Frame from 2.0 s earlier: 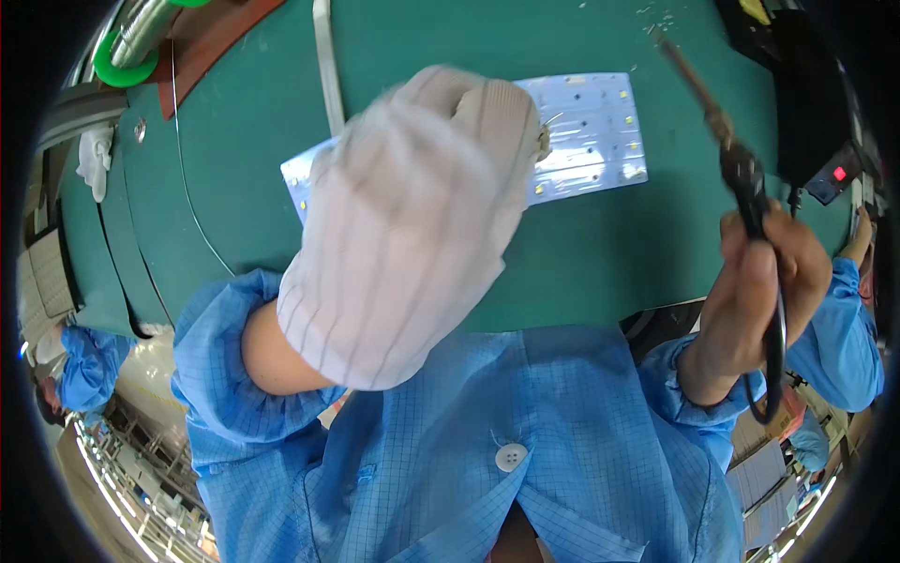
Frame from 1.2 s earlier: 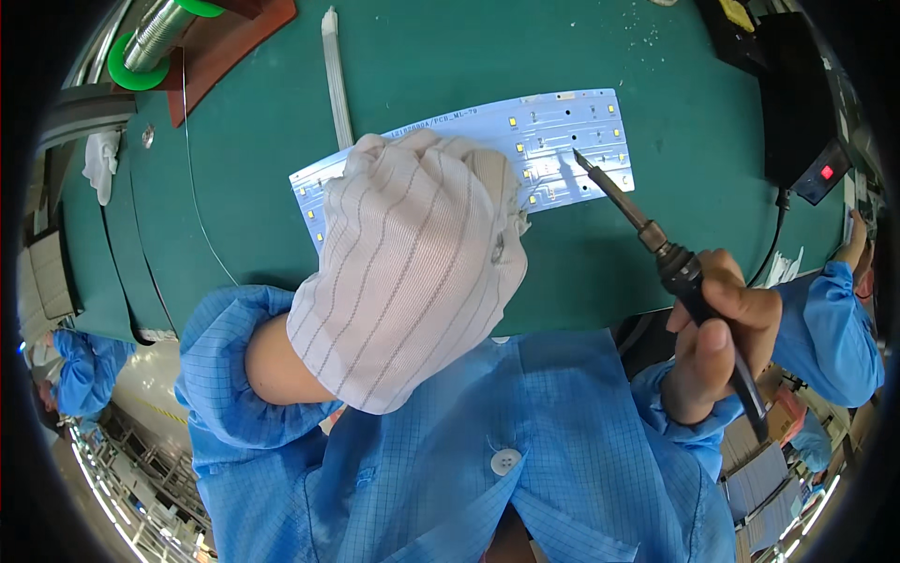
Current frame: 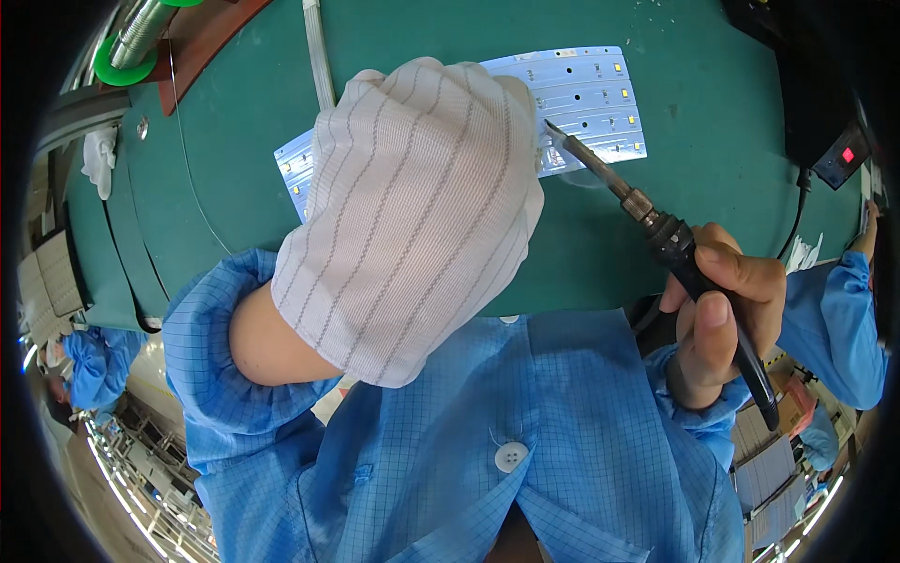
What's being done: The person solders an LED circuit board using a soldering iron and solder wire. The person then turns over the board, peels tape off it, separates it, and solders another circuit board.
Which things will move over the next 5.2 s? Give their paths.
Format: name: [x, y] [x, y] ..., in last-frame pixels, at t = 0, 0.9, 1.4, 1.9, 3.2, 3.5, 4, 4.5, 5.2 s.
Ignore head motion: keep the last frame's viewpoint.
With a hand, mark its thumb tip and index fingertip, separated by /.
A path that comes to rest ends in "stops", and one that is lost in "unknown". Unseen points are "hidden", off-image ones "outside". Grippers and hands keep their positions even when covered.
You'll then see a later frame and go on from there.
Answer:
black soldering iron: [671, 242] [634, 288] [667, 221] [675, 221] [664, 255] [667, 256] [647, 284] [677, 282] [666, 256]
left hand: [473, 184]/[490, 144] [494, 163]/[498, 130] [450, 172]/[471, 135] [462, 178]/[485, 142] [446, 194]/[479, 169] [463, 188]/[482, 153] [491, 187]/[492, 149] [492, 188]/[495, 156] [495, 182]/[489, 151]
right hand: [702, 313]/[711, 256] [635, 364]/[676, 296] [707, 290]/[707, 241] [720, 282]/[716, 232] [712, 332]/[700, 270] [705, 322]/[706, 263] [662, 350]/[684, 294] [692, 357]/[716, 300] [710, 329]/[699, 270]

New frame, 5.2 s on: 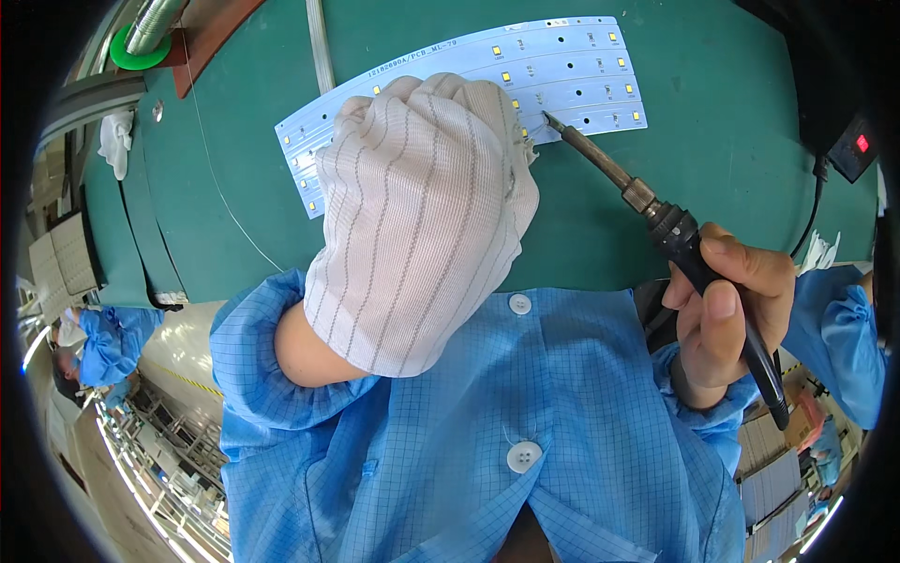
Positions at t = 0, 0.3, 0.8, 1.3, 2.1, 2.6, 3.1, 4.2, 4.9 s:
black soldering iron: [675, 234] [747, 216] hidden hidden hidden hidden hidden hidden hidden
white LED circuit board: [458, 96] [458, 96] [458, 96] [458, 96] [458, 96] [458, 96] [458, 96] [458, 96] [483, 115]
left hand: [492, 153]/[485, 120] [436, 226]/[427, 181] [449, 153]/[429, 42] [443, 102]/[395, 57] [456, 97]/[405, 87] [447, 104]/[404, 80] [455, 100]/[412, 78] [472, 106]/[443, 83] [466, 99]/[431, 79]
right hand: [722, 314]/[711, 248] [793, 292]/[788, 236] unknown

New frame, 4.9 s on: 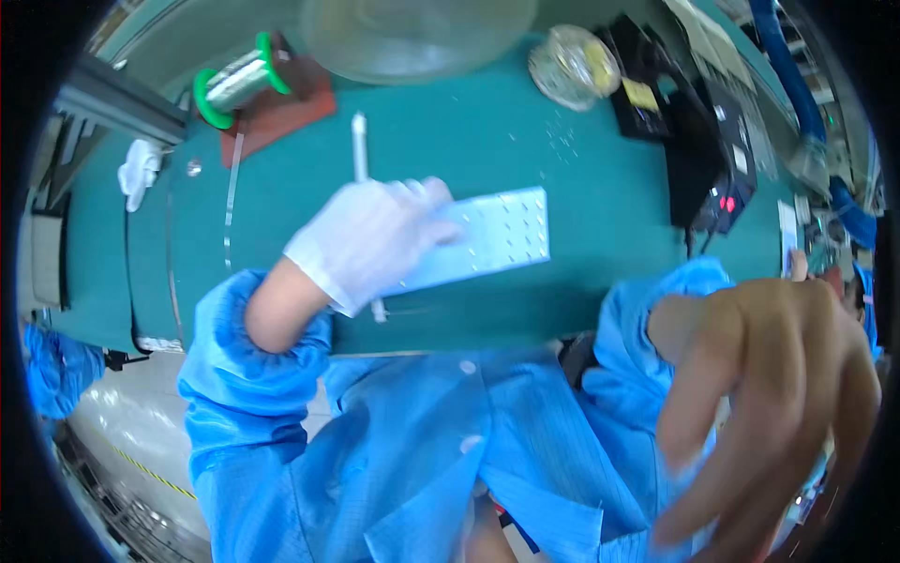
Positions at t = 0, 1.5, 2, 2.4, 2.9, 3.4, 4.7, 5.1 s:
white LED circuit board: [453, 242] [435, 277] [454, 281] [444, 273] [436, 280] [475, 303] [492, 285] [498, 289]
short white tape strip: hidden hidden [499, 255] [495, 248] [505, 258] [518, 271] hidden hidden
left hand: [446, 232]/[423, 216] [459, 262]/[424, 252] [459, 273]/[434, 264] [460, 271]/[431, 259] [462, 268]/[437, 258] [454, 292]/[447, 274] [480, 255]/[474, 255] [481, 266]/[475, 259]
right hand: [712, 314]/[713, 308] [506, 244]/[496, 236] [513, 257]/[514, 250] [507, 255]/[511, 249] [516, 250]/[514, 246] [522, 263]/[507, 249] [530, 268]/[517, 217] [530, 264]/[516, 213]

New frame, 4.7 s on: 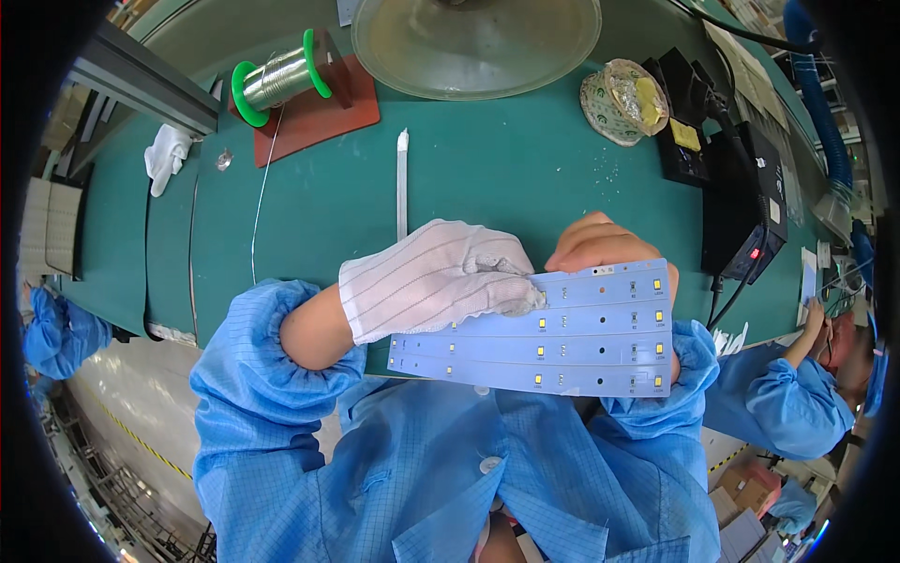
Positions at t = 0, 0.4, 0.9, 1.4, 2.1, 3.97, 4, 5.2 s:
white LED circuit board: [532, 331] [538, 335] [518, 225] [491, 212] [461, 224] [594, 266] [592, 266] [473, 247]
short white tape strip: hidden hidden [597, 249] [650, 241] [742, 339] hidden hidden hidden
left hand: [520, 294]/[512, 291] [521, 306]/[512, 296] [487, 206]/[466, 224] [463, 180]/[453, 197] [451, 191]/[445, 212] [489, 222]/[535, 215] [490, 223]/[534, 217] [501, 243]/[521, 175]
right hand: [570, 314]/[563, 261] [570, 310]/[562, 254] [600, 252]/[605, 258] [703, 232]/[687, 253] [758, 387]/[742, 382] [563, 241]/[586, 195] [559, 243]/[576, 202] [576, 226]/[593, 202]

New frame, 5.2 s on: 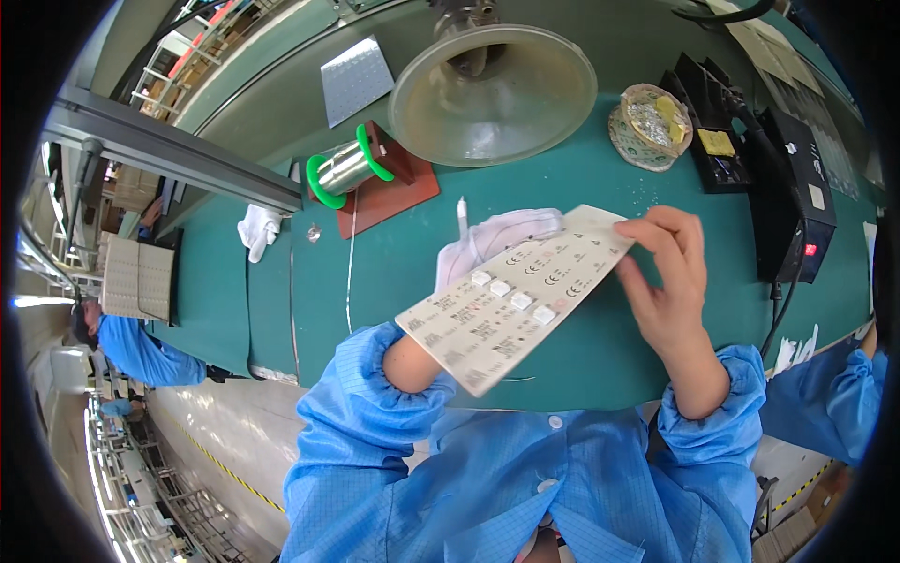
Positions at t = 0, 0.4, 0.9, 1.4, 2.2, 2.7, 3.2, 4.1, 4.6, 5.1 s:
white LED circuit board: [523, 296] [511, 285] [543, 284] [594, 289] [666, 300] [637, 317] [635, 309] [635, 294] [597, 296] [589, 292]
left hand: [549, 289]/[554, 229] [554, 286]/[553, 226] [547, 279]/[556, 224] [544, 270]/[561, 235] [534, 278]/[560, 254] [529, 247]/[544, 220] [528, 245]/[543, 220] [508, 276]/[523, 243] [491, 284]/[505, 239] [501, 252]/[492, 242]
right hand: [616, 263]/[621, 240] [630, 255]/[628, 234] [625, 245]/[621, 226] [618, 242]/[615, 222] [595, 284]/[583, 248] [598, 300]/[597, 243] [598, 286]/[590, 241] [599, 304]/[600, 257] [617, 292]/[584, 258] [629, 282]/[597, 258]

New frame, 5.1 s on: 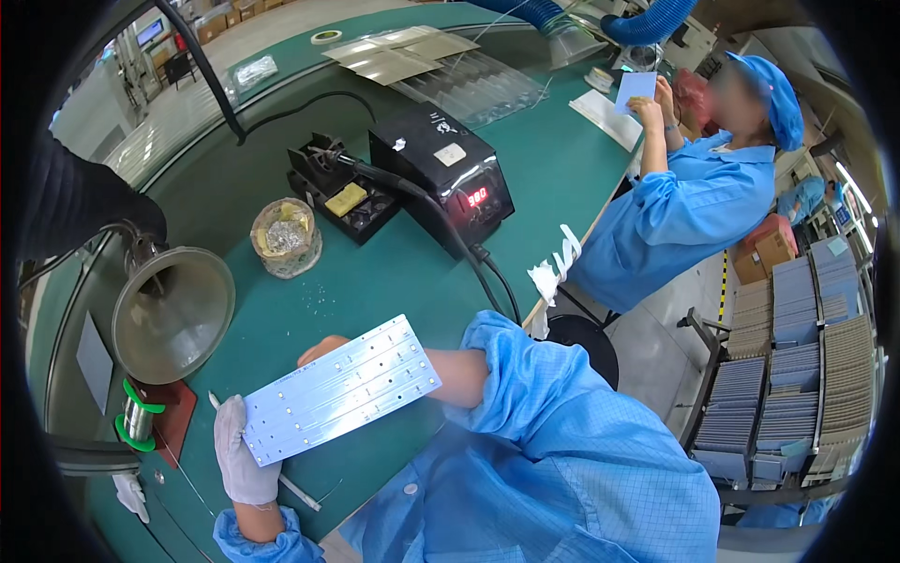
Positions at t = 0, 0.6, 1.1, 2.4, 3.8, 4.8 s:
white LED circuit board: [340, 388] [341, 395] [365, 432] [350, 480] [331, 503] [109, 319]
left hand: [257, 411]/[250, 407] [267, 426]/[240, 396] [269, 421]/[277, 422] [237, 413]/[251, 435] [197, 437]/[217, 443] [129, 389]/[108, 365]
right hand: [343, 366]/[310, 368] [329, 396]/[329, 395] [304, 417]/[304, 409] [294, 416]/[304, 409] [305, 401]/[315, 395] [319, 390]/[327, 382]

